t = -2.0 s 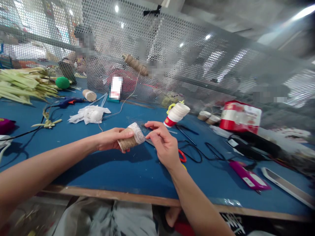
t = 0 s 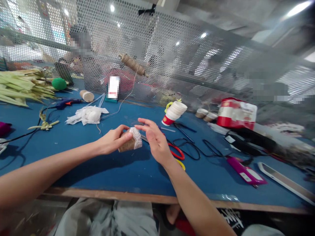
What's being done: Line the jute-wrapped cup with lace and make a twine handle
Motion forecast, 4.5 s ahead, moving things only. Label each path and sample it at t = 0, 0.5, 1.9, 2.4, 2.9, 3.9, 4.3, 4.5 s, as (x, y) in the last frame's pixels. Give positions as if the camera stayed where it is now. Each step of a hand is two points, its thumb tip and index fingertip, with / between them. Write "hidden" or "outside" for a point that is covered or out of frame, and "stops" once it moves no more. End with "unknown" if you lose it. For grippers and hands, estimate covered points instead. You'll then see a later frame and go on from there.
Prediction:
jute-wrapped paper cup: (130, 141) (130, 139) (129, 138) (129, 137) (129, 135) (129, 132) stops
white lace strip: (137, 138) (137, 138) (137, 133) (135, 132) (135, 132) (138, 132) (137, 140) (135, 138)
left hand: (133, 133)/(130, 131) (134, 140)/(132, 128) (125, 123)/(137, 143) (129, 122)/(133, 132) (134, 139)/(129, 123) (133, 143)/(136, 123) (133, 138)/(132, 120) (132, 133)/(132, 121)
right hand: (146, 131)/(134, 128) (147, 131)/(132, 129) (144, 131)/(141, 122) (140, 132)/(137, 129) (135, 136)/(133, 136) (142, 132)/(142, 132) (152, 127)/(150, 135) (157, 122)/(156, 123)

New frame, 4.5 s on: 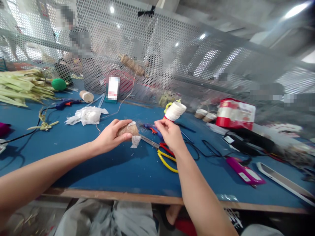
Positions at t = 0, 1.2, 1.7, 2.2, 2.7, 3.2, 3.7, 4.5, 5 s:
blue hot glue gun with long glue stick: (155, 130) (162, 130) (161, 131) (162, 130) (162, 131) (165, 132) stops
left hand: (131, 134)/(131, 121) (128, 137)/(130, 121) (128, 138)/(130, 122) (129, 139)/(130, 122) (130, 138)/(131, 122) (131, 135)/(131, 122) (131, 142)/(133, 123) (132, 142)/(134, 124) (132, 138)/(133, 122)
right hand: (156, 122)/(155, 124) (153, 136)/(156, 140) (152, 136)/(158, 142) (153, 136)/(156, 140) (153, 138)/(157, 143) (154, 139)/(159, 143) (156, 136)/(160, 140) (154, 136)/(159, 140) (155, 138)/(159, 142)

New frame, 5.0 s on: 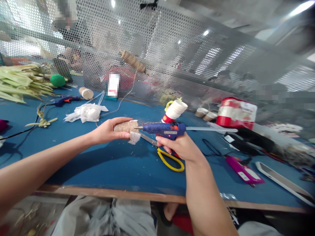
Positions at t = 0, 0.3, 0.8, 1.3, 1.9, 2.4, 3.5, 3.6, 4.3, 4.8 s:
blue hot glue gun with long glue stick: (166, 130) (167, 130) (169, 128) (165, 131) (167, 129) (170, 130) (172, 129) (173, 127) (173, 124) (166, 127)

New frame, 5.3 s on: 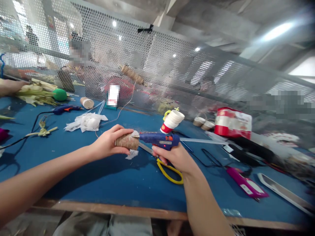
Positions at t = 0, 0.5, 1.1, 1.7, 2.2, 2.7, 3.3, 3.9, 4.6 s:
jute-wrapped paper cup: (127, 141) (124, 134) (124, 134) (127, 141) (131, 139) (129, 142) (127, 149) (127, 153) (127, 157)
white lace strip: (133, 151) (131, 145) (132, 141) (134, 143) (136, 142) (135, 139) (134, 142) (135, 146) (135, 150)
blue hot glue gun with long glue stick: (162, 140) (164, 131) (156, 139) stops
left hand: (130, 153)/(133, 132) (128, 141)/(128, 125) (129, 134)/(130, 127) (130, 134)/(130, 133) (132, 152)/(135, 142) (128, 136)/(126, 136) (128, 132)/(123, 134) (129, 136)/(124, 138) (130, 139)/(127, 143)
right hand: (152, 147)/(155, 150) (157, 134)/(160, 139) (149, 138)/(145, 131) (136, 146)/(134, 144) (136, 141)/(135, 141) (136, 147)/(137, 148) (137, 152)/(138, 152) (138, 156)/(140, 156) (138, 160)/(140, 161)

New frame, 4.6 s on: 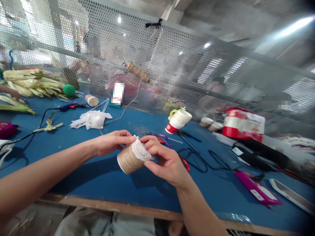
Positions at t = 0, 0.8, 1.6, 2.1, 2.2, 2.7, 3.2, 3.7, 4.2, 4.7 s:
jute-wrapped paper cup: (132, 157) (132, 144) (133, 145) (133, 150) (133, 150) (133, 150) (132, 148) (133, 149) (134, 147) (134, 141)
white lace strip: (141, 150) (137, 143) (138, 144) (139, 148) (140, 147) (139, 141) (139, 142) (140, 140) (139, 138) (132, 140)
left hand: (136, 139)/(133, 142) (140, 150)/(135, 130) (141, 156)/(137, 130) (139, 144)/(136, 133) (138, 141)/(135, 134) (136, 135)/(136, 137) (134, 130)/(139, 142) (131, 129)/(142, 145) (131, 133)/(142, 143) (137, 153)/(139, 129)
right hand: (144, 160)/(147, 162) (140, 147)/(139, 151) (141, 143)/(136, 149) (140, 142)/(139, 149) (145, 138)/(138, 147) (138, 143)/(138, 141) (143, 141)/(141, 139) (141, 142)/(142, 134) (152, 140)/(147, 132) (157, 133)/(146, 142)

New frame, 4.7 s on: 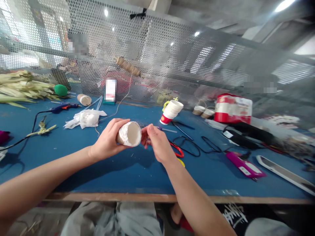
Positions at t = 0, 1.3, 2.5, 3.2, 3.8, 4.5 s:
jute-wrapped paper cup: (128, 134) (127, 135) (123, 133) (119, 126) (120, 126) (117, 124)
white lace strip: (125, 134) (126, 136) (129, 128) (126, 122) (127, 122) (125, 120)
blue hot glue gun with long glue stick: (157, 129) (157, 129) (159, 114) (154, 127) stops
left hand: (132, 145)/(131, 122) (126, 140)/(131, 123) (120, 132)/(130, 127) (115, 117)/(125, 126) (116, 116)/(126, 127) (114, 113)/(123, 124)
right hand: (148, 124)/(139, 134) (135, 138)/(137, 143) (158, 122)/(158, 121) (148, 132)/(148, 133) (146, 132)/(146, 131) (147, 133)/(148, 134)

